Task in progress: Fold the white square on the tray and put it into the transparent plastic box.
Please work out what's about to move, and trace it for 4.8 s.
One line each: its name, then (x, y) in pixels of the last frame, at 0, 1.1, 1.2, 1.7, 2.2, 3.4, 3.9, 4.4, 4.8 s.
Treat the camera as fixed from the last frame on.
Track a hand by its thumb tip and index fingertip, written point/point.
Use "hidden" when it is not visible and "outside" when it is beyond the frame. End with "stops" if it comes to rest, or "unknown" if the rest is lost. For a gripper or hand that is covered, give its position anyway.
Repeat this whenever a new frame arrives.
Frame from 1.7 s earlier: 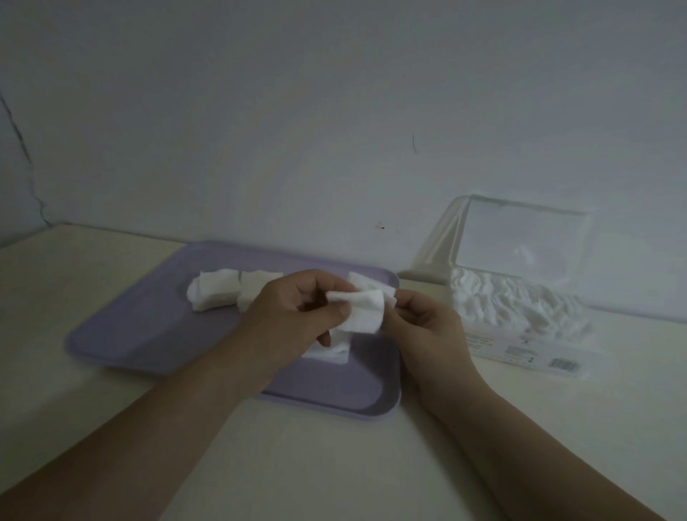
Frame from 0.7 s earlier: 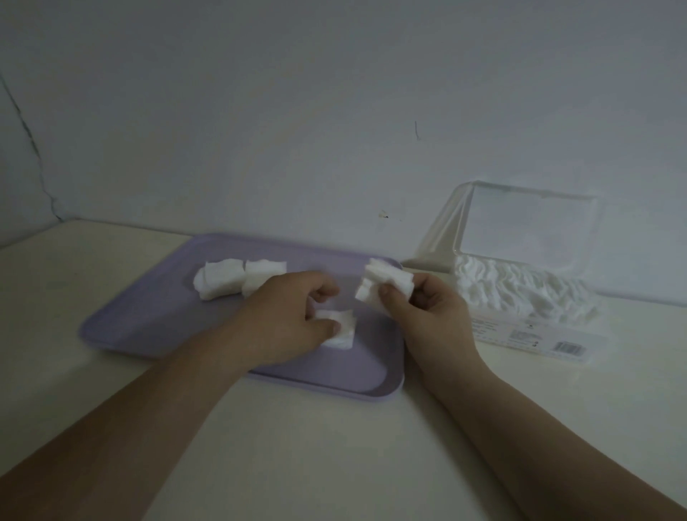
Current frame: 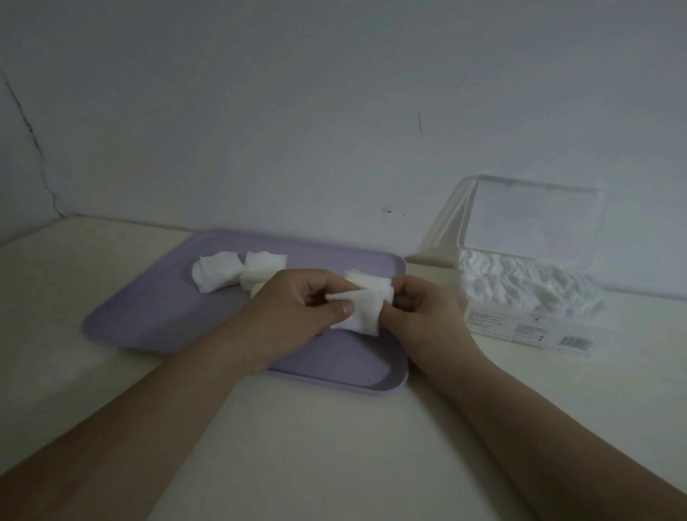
white cotton pad stack: (370, 285) (380, 284) (379, 279) (360, 299) (358, 299) (370, 297) (376, 291) (378, 290) (354, 294)
thin white cotton pad: (357, 310) (344, 277) (360, 301) hidden hidden hidden hidden hidden hidden
white cotton pad stack: (258, 289) (258, 289) (258, 289) (258, 289) (258, 289) (294, 289) (318, 315) (325, 315) (344, 326)
left hand: (347, 303)/(356, 295) (325, 269)/(328, 271) (343, 285)/(345, 284) (344, 290)/(343, 282) (351, 316)/(350, 297) (309, 284)/(314, 278) (305, 303)/(298, 273) (326, 325)/(322, 282) (335, 328)/(338, 308)
right hand: (373, 306)/(372, 298) (395, 280)/(381, 287) (390, 284)/(376, 286) (363, 304)/(361, 297) (357, 308)/(356, 262) (364, 303)/(374, 296) (375, 297)/(385, 294) (373, 298)/(383, 293) (366, 319)/(348, 302)

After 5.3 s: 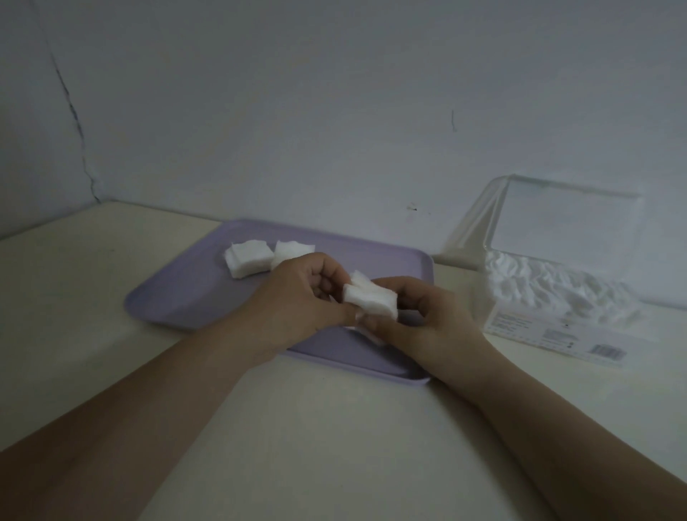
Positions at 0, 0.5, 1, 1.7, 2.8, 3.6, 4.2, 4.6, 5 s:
white cotton pad stack: (371, 301) (372, 295) (368, 292) (392, 292) (395, 285) (369, 296) (371, 293) (392, 269) (552, 235)
white cotton pad stack: (293, 254) (293, 254) (293, 254) (348, 307) (365, 311) hidden hidden hidden hidden
left hand: (367, 320)/(351, 287) (358, 323)/(355, 302) (357, 312)/(364, 289) (337, 292)/(335, 287) (356, 316)/(368, 295) (367, 319)/(354, 265) (376, 319)/(365, 300) (388, 287)/(387, 275) (506, 238)/(512, 239)
right hand: (364, 318)/(366, 296) (391, 326)/(383, 264) (369, 309)/(373, 265) (395, 295)/(405, 273) (389, 299)/(406, 271) (365, 331)/(382, 275) (384, 323)/(401, 259) (398, 285)/(399, 243) (560, 232)/(556, 236)

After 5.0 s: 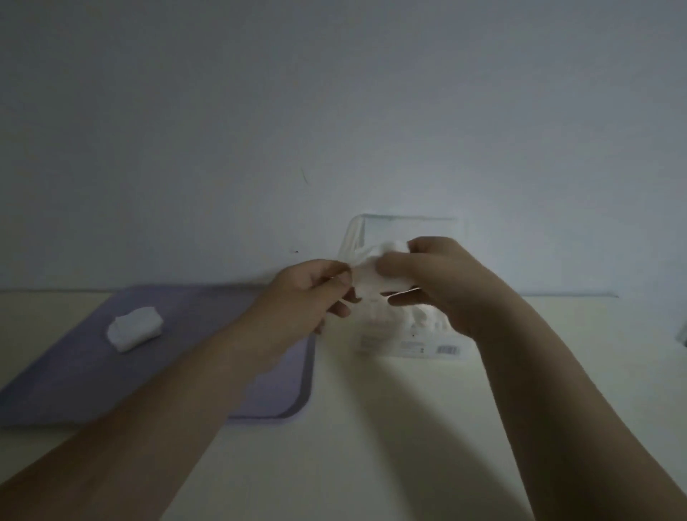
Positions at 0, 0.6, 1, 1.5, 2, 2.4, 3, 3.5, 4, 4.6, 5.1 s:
white cotton pad stack: (378, 270) (462, 297) (442, 304) (436, 315) hidden hidden hidden hidden hidden hidden hidden
white cotton pad stack: (135, 329) (135, 329) (135, 329) (135, 329) (135, 329) (135, 329) (261, 362) (262, 360) (289, 335) (299, 327) (276, 356)
left hand: (346, 277)/(354, 276) (431, 322)/(450, 318) (418, 324)/(434, 322) (412, 320)/(430, 321) (412, 321)/(424, 318) (263, 340)/(253, 310) (249, 342)/(249, 349) (260, 371)/(241, 357) (237, 366)/(251, 338) (255, 379)/(251, 340) (266, 366)/(262, 365)
right hand: (377, 269)/(382, 269) (449, 299)/(470, 306) (455, 325)/(458, 310) (431, 315)/(450, 312) (445, 305)/(447, 308) (296, 325)/(290, 327) (288, 359)/(285, 339) (280, 367)/(279, 324) (295, 331)/(300, 326) (304, 326)/(311, 320) (284, 358)/(275, 351)

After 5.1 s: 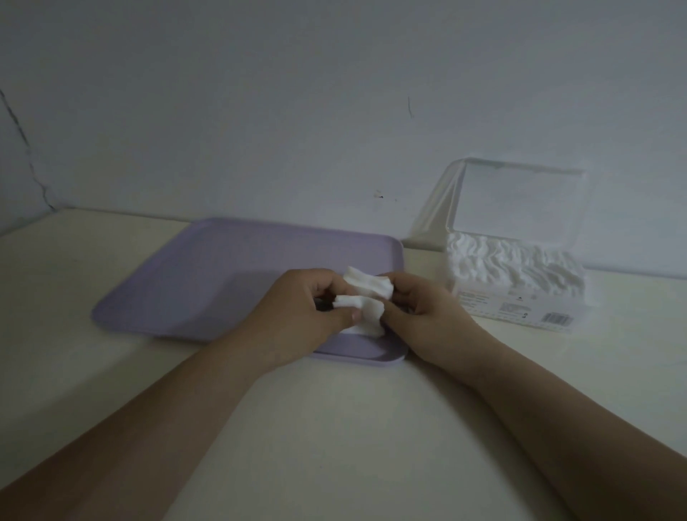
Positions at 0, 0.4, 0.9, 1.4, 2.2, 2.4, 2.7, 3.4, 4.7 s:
white cotton pad stack: (365, 301) (362, 299) (360, 309) (354, 304) (359, 312) (371, 294) (372, 295) (368, 295) (354, 289)
left hand: (357, 309)/(354, 307) (351, 310)/(337, 299) (354, 290)/(353, 284) (340, 280)/(343, 281) (312, 258)/(318, 265) (307, 249)/(315, 252) (347, 300)/(350, 281) (350, 290)/(340, 291) (353, 291)/(349, 283)
right hand: (375, 303)/(365, 295) (369, 322)/(358, 297) (364, 309)/(362, 270) (364, 301)/(351, 278) (365, 311)/(373, 300) (377, 295)/(385, 276) (373, 300)/(388, 260) (384, 297)/(386, 269) (368, 296)/(368, 248)

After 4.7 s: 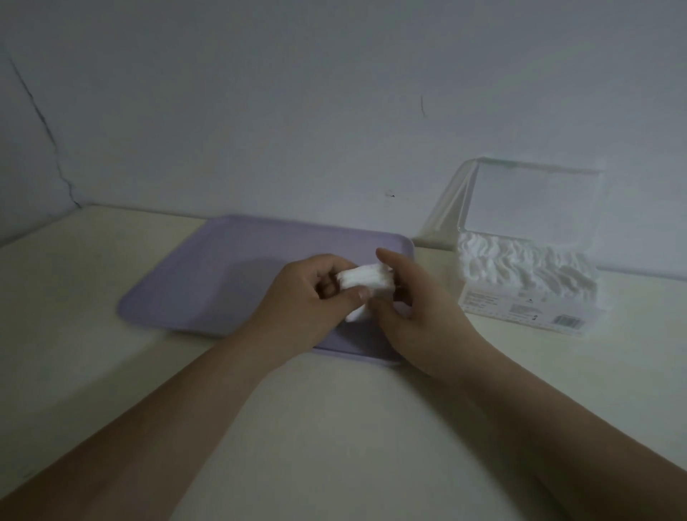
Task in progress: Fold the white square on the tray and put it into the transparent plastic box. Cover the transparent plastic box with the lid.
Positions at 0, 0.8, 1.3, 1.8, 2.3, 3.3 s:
white cotton pad stack: (365, 288) (647, 255) (622, 263) (587, 274) (577, 292) hidden
left hand: (364, 290)/(360, 282) (597, 283)/(598, 262) (583, 298)/(595, 298) (561, 301)/(567, 299) (568, 298)/(573, 298) (445, 245)/(445, 233)
right hand: (379, 295)/(379, 248) (649, 238)/(648, 263) (622, 260)/(619, 279) (609, 289)/(593, 264) (583, 287)/(608, 278) (584, 250)/(588, 246)

